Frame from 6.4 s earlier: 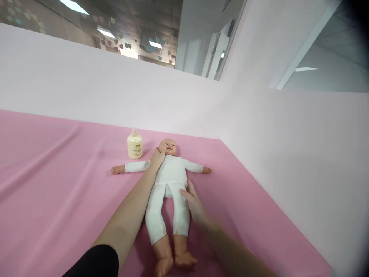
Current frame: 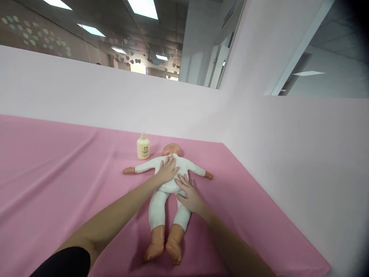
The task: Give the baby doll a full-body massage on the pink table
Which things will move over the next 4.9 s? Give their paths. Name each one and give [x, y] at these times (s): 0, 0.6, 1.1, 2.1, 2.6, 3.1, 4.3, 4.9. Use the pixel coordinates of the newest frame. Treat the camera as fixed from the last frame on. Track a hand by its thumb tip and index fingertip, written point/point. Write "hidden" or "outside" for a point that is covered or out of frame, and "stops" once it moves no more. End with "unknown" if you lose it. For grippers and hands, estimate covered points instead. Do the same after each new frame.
left hand: [177, 166]/[175, 157] [177, 171]/[177, 161] [177, 171]/[177, 161] [176, 170]/[176, 160] [174, 170]/[175, 160] [175, 170]/[175, 160] [173, 169]/[179, 170] [170, 166]/[175, 159]

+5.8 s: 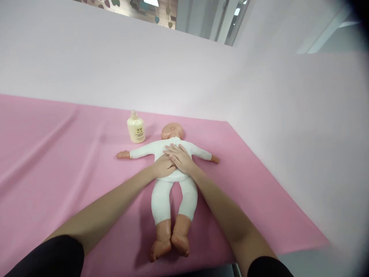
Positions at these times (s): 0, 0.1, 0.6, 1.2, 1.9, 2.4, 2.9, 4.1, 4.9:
left hand: [177, 165]/[183, 164] [177, 164]/[184, 165] [173, 154]/[179, 153] [168, 151]/[167, 141] [167, 150]/[169, 141] [169, 151]/[168, 142] [169, 153]/[170, 142] [171, 154]/[175, 146] [167, 150]/[169, 142]
right hand: [170, 155]/[163, 151] [171, 153]/[165, 148] [175, 150]/[176, 141] [170, 162]/[180, 150] [168, 165]/[163, 169] [171, 161]/[178, 171] [173, 155]/[177, 165] [175, 152]/[182, 141] [165, 168]/[160, 166]

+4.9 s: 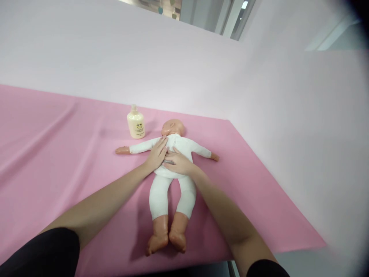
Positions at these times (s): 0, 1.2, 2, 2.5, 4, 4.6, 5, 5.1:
left hand: [166, 147]/[169, 138] [173, 161]/[181, 157] [171, 151]/[176, 144] [168, 148]/[170, 138] [168, 150]/[169, 139] [168, 150]/[170, 140] [167, 149]/[167, 138] [167, 149]/[166, 138]
right hand: [164, 164]/[159, 162] [167, 155]/[161, 149] [174, 150]/[181, 140] [167, 158]/[170, 144] [179, 149]/[179, 148] [174, 150]/[176, 138] [177, 148]/[186, 139] [177, 149]/[187, 141]

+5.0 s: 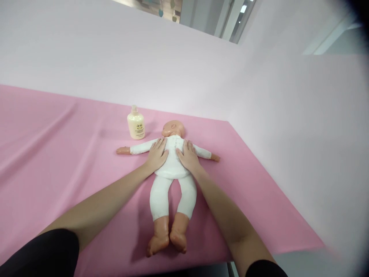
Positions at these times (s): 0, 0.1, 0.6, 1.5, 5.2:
left hand: [167, 150]/[167, 139] [167, 150]/[166, 139] [166, 150]/[164, 139] [162, 146]/[159, 139] [175, 161]/[175, 163]
right hand: [178, 149]/[186, 140] [177, 150]/[187, 142] [166, 161]/[174, 148] [188, 147]/[191, 143] unknown

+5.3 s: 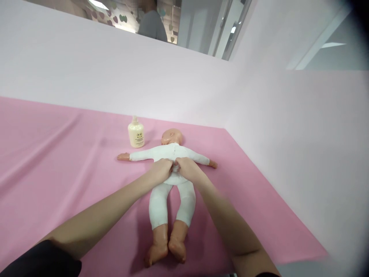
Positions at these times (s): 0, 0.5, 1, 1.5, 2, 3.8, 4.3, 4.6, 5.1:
left hand: [172, 167]/[173, 170] [170, 166]/[173, 166] [171, 162]/[172, 164] [171, 160]/[171, 162] [172, 159]/[173, 159] [172, 171]/[174, 170] unknown
right hand: [181, 167]/[175, 167] [180, 164]/[176, 166] [180, 162]/[176, 162] [179, 160]/[175, 161] [178, 157]/[175, 157] [173, 171]/[174, 169] [185, 173]/[179, 174] [187, 173]/[180, 174] [186, 168]/[179, 168]

